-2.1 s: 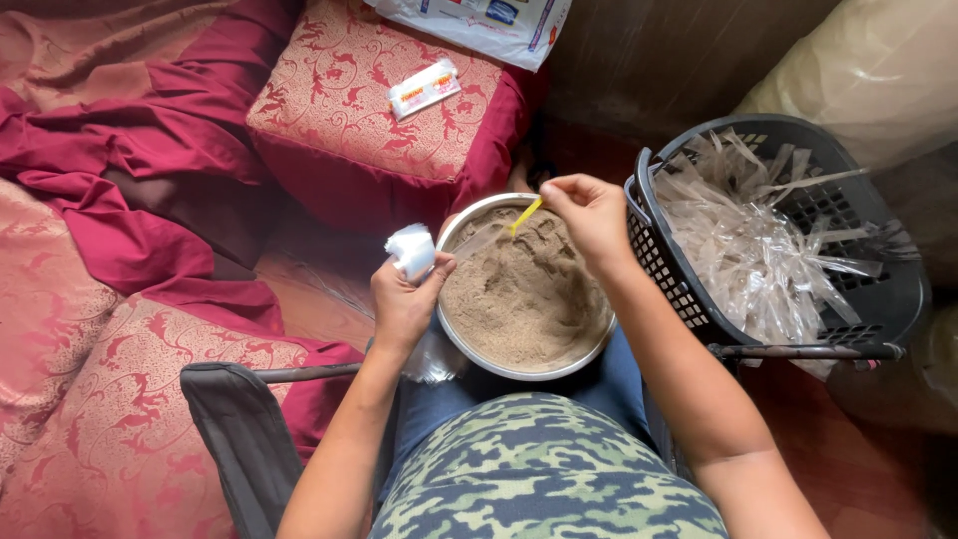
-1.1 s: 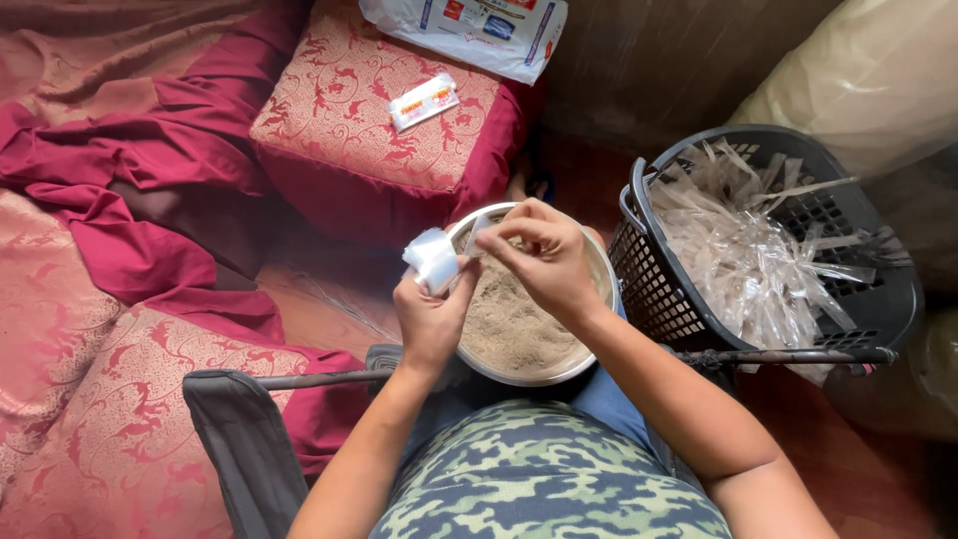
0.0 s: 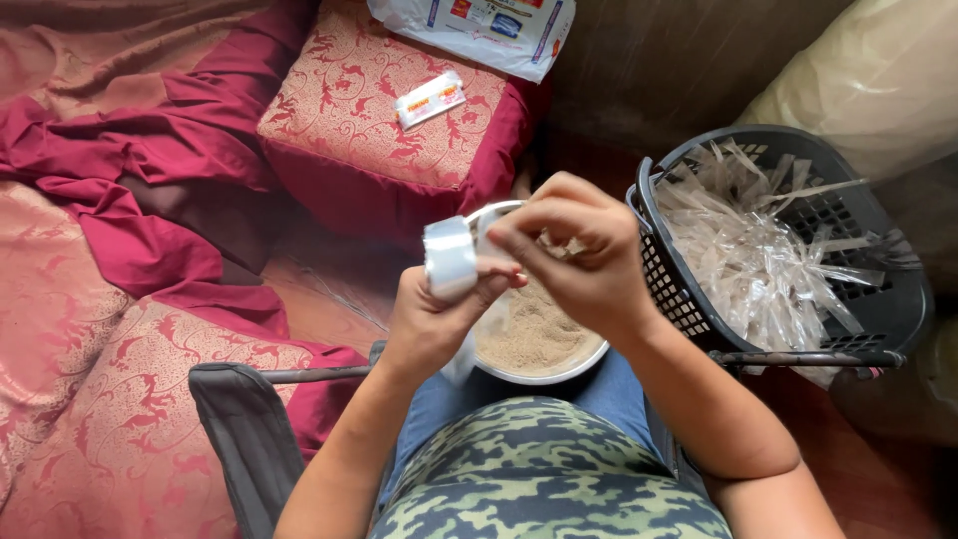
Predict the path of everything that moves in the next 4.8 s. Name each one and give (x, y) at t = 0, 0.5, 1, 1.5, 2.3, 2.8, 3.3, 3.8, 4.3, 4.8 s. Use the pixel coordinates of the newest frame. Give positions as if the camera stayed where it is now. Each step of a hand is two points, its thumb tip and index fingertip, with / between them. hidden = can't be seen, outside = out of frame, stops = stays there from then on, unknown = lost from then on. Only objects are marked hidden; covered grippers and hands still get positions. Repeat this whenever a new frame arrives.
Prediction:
small yellow spoon: (520, 256) (520, 256) (520, 256) (520, 256) (520, 256) (520, 256) hidden hidden hidden (515, 228)
bundle of empty plastic sleeves: (449, 258) (401, 235) (446, 272) (420, 248) (455, 289) (435, 261) (424, 258) (428, 264) (411, 261) (404, 266)
clear plastic powder sachet: (491, 247) (467, 256) (509, 300) (476, 275) (537, 247) hidden hidden hidden hidden hidden
left hand: (519, 279)/(524, 275) (448, 236)/(457, 227) (506, 308)/(500, 298) (478, 272)/(466, 260) (507, 331)/(506, 317) (465, 273)/(465, 299) (454, 262)/(474, 280) (479, 276)/(474, 276) (461, 268)/(454, 271) (443, 268)/(440, 268)
right hand: (493, 229)/(495, 236) (467, 284)/(469, 298) (483, 289)/(470, 283) (482, 285)/(485, 248) (559, 196)/(558, 198) (787, 133)/(841, 109) (477, 279)/(479, 284) (495, 240)/(499, 248) (502, 242)/(490, 224) (524, 204)/(523, 199)

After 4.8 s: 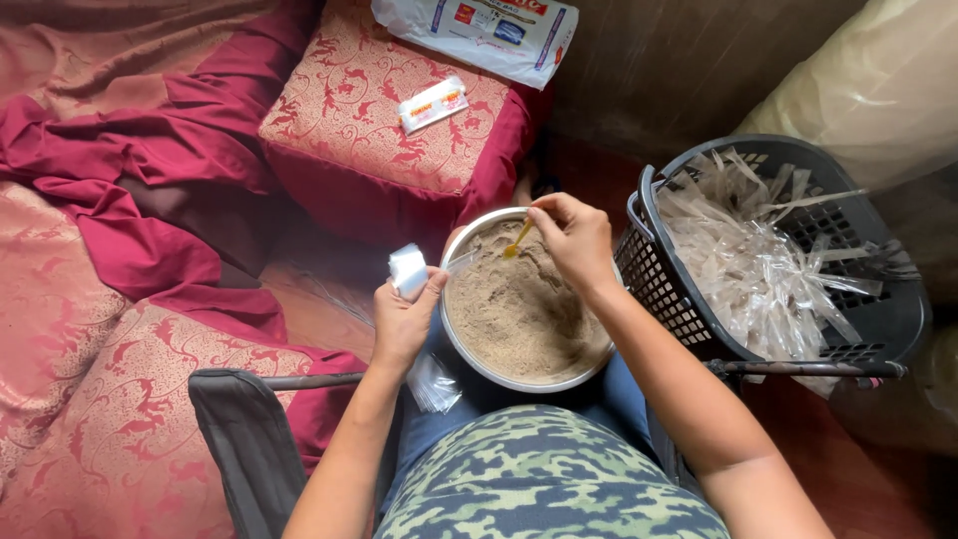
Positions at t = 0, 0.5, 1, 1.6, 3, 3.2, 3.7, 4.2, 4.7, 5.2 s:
small yellow spoon: (519, 237) (524, 214) (540, 250) (542, 277) stops
bundle of empty plastic sleeves: (407, 271) (409, 268) (412, 260) (461, 268) (415, 248) (404, 256) (419, 253) (455, 280) (420, 270) (462, 267)
clear plastic powder sachet: (464, 260) (465, 255) (465, 244) (517, 238) (475, 259) (470, 275) (477, 287) (519, 260) (742, 192) hidden
left hand: (446, 274)/(443, 274) (451, 269)/(448, 271) (457, 259)/(451, 257) (517, 294)/(511, 279) (472, 247)/(476, 251) (457, 257)/(465, 251) (479, 280)/(468, 271) (509, 308)/(505, 305) (428, 271)/(456, 289) (518, 293)/(505, 286)
right hand: (528, 213)/(527, 207) (543, 188)/(541, 182) (544, 225)/(547, 219) (522, 211)/(525, 211) (486, 275)/(479, 296) (485, 282)/(484, 287) (492, 286)/(485, 285) (531, 227)/(524, 233) (795, 137)/(804, 161) (488, 263)/(493, 259)

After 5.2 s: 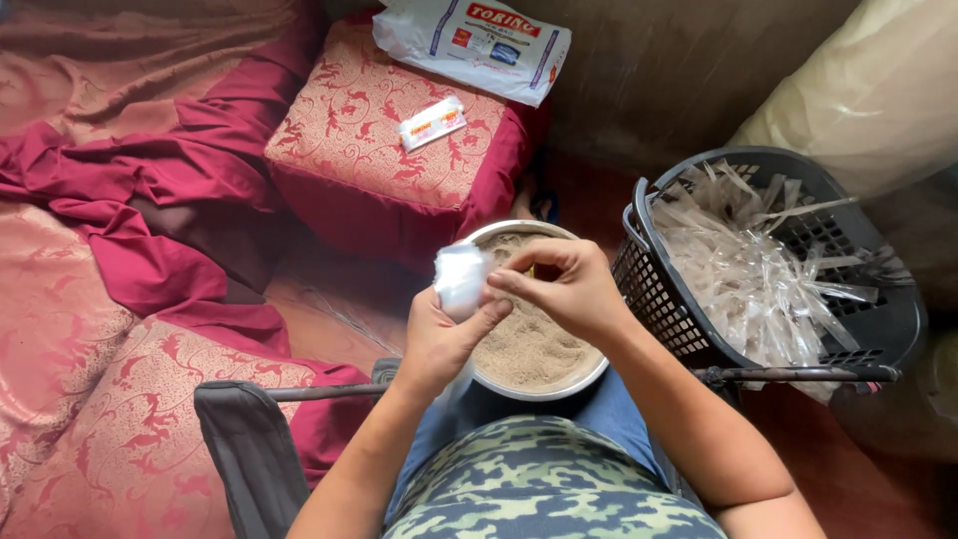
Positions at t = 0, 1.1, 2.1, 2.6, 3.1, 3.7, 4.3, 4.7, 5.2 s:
small yellow spoon: (531, 274) (531, 274) (523, 252) (530, 220) (534, 260) (534, 290) stops
bundle of empty plastic sleeves: (461, 280) (427, 287) (413, 281) (416, 276) (410, 272) (464, 278) (471, 305) (431, 269) (443, 277)
clear plastic powder sachet: hidden (493, 282) (472, 269) (472, 262) (460, 253) (505, 246) (530, 248) (494, 254) (512, 286)
left hand: (516, 305)/(503, 298) (479, 297)/(475, 305) (458, 286)/(457, 284) (460, 281)/(457, 279) (453, 276)/(448, 271) (516, 299)/(507, 289) (516, 331)/(521, 321) (485, 279)/(495, 277) (492, 297)/(497, 299)
right hand: (485, 276)/(490, 271) (518, 272)/(517, 279) (537, 229)/(533, 224) (553, 197)/(550, 189) (541, 234)/(538, 238) (500, 225)/(502, 231) (537, 204)/(540, 220) (513, 228)/(509, 248) (516, 252)/(495, 270)

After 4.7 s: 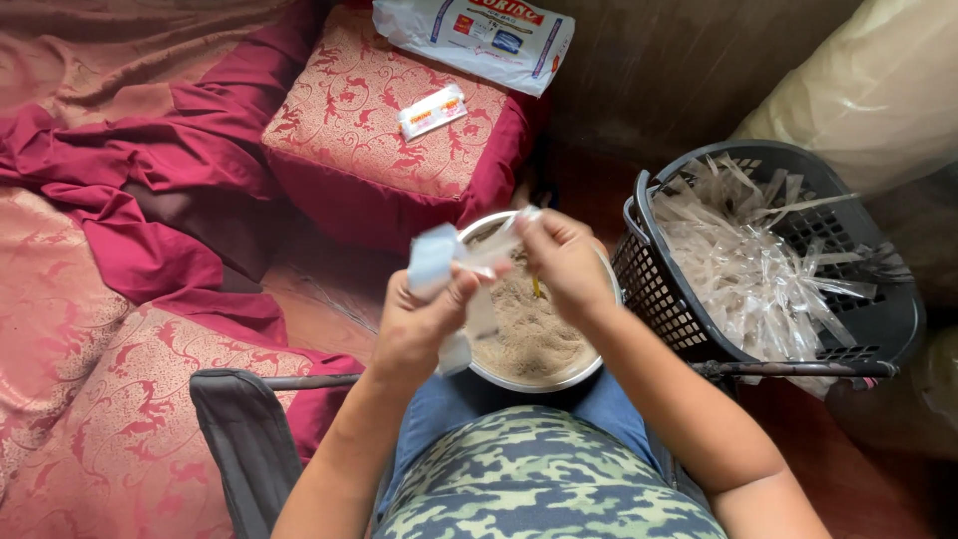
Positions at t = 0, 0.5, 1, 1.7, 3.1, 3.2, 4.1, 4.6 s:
small yellow spoon: (534, 281) (534, 281) (534, 281) (534, 281) (534, 281) (534, 281) (536, 284) (504, 270)
bundle of empty plastic sleeves: (433, 259) (444, 267) (414, 247) (414, 277) (440, 275) (438, 272) (417, 277) (426, 273)
clear plastic powder sachet: (495, 246) (513, 278) (470, 285) (665, 204) hidden hidden hidden hidden
clear plastic powder sachet: hidden hidden hidden hidden (508, 280) (505, 274) (475, 270) (482, 273)
left hand: (486, 270)/(497, 269) (493, 289)/(498, 290) (469, 260)/(463, 249) (421, 258)/(456, 281) (489, 272)/(496, 296) (494, 276)/(494, 289) (466, 286)/(460, 288) (477, 282)/(472, 279)
right hand: (515, 220)/(510, 240) (517, 243)/(496, 262) (472, 310)/(471, 302) (709, 157)/(723, 176) (526, 248)/(539, 287) (523, 253)/(528, 274) (534, 274)/(527, 257) (510, 246)/(507, 242)

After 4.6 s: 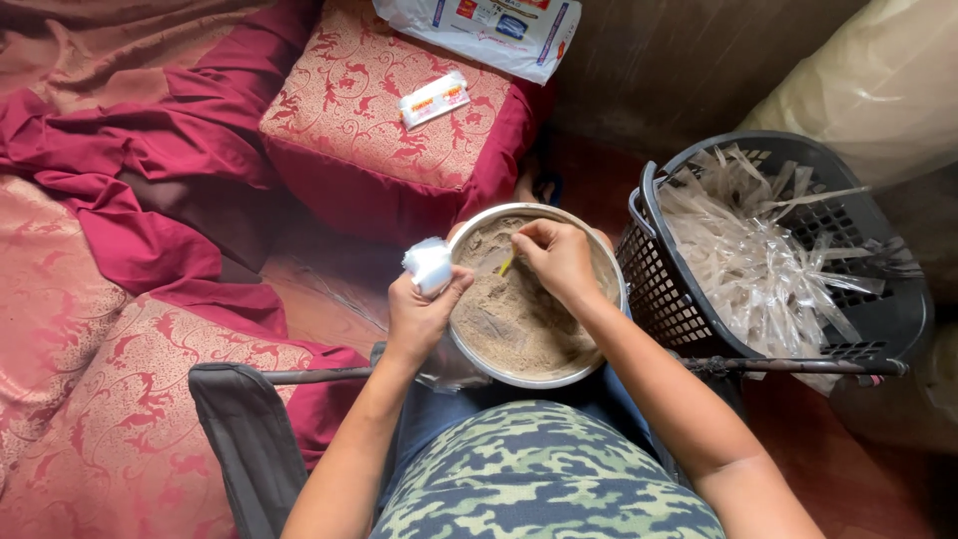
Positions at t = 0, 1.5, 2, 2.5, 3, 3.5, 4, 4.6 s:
small yellow spoon: (507, 262) (541, 267) (541, 267) (541, 267) (541, 267) (541, 267) (541, 267) hidden
bundle of empty plastic sleeves: (428, 265) (454, 259) (475, 287) (403, 229) (451, 258) (424, 237) (447, 272) (456, 262)
clear plastic powder sachet: (485, 265) (495, 246) (529, 232) (476, 248) (511, 278) (473, 279) (567, 231) hidden
left hand: (480, 274)/(475, 271) (515, 287)/(496, 268) (519, 310)/(518, 302) (451, 225)/(462, 222) (507, 292)/(503, 274) (471, 251)/(465, 243) (493, 298)/(494, 278) (515, 284)/(498, 289)
right hand: (513, 237)/(511, 233) (484, 229)/(497, 232) (535, 184)/(541, 185) (476, 272)/(478, 282) (497, 263)/(485, 263) (481, 268)/(474, 252) (614, 176)/(608, 183) (510, 273)/(530, 258)

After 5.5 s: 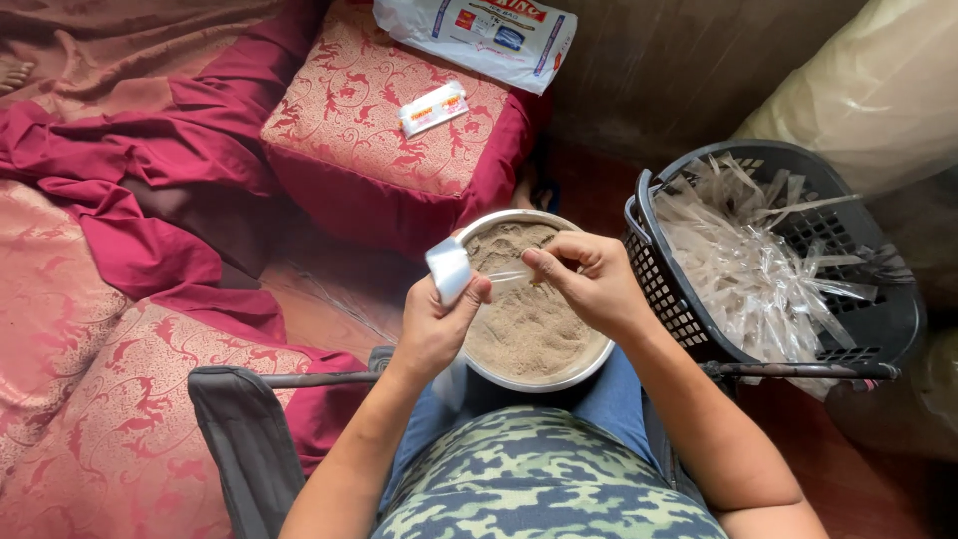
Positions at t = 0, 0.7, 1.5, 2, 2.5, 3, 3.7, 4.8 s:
small yellow spoon: hidden (538, 265) (531, 216) (534, 272) stops
bundle of empty plastic sleeves: (448, 269) (417, 270) (420, 269) (405, 259) (466, 274) (475, 285) (407, 241) (441, 251)
clear plastic powder sachet: (507, 275) (471, 259) (478, 264) (437, 244) (511, 237) (533, 238) (454, 286) (483, 296)
left hand: (491, 279)/(491, 295) (464, 276)/(458, 272) (467, 278)/(460, 273) (452, 261)/(445, 261) (518, 292)/(510, 279) (525, 310)/(528, 304) (461, 236)/(466, 231) (485, 276)/(483, 269)
right hand: (522, 254)/(529, 279) (535, 251)/(536, 240) (538, 209)/(541, 185) (537, 257)/(527, 250) (509, 220)/(514, 225) (542, 207)/(546, 215) (468, 309)/(470, 319) (496, 260)/(495, 257)

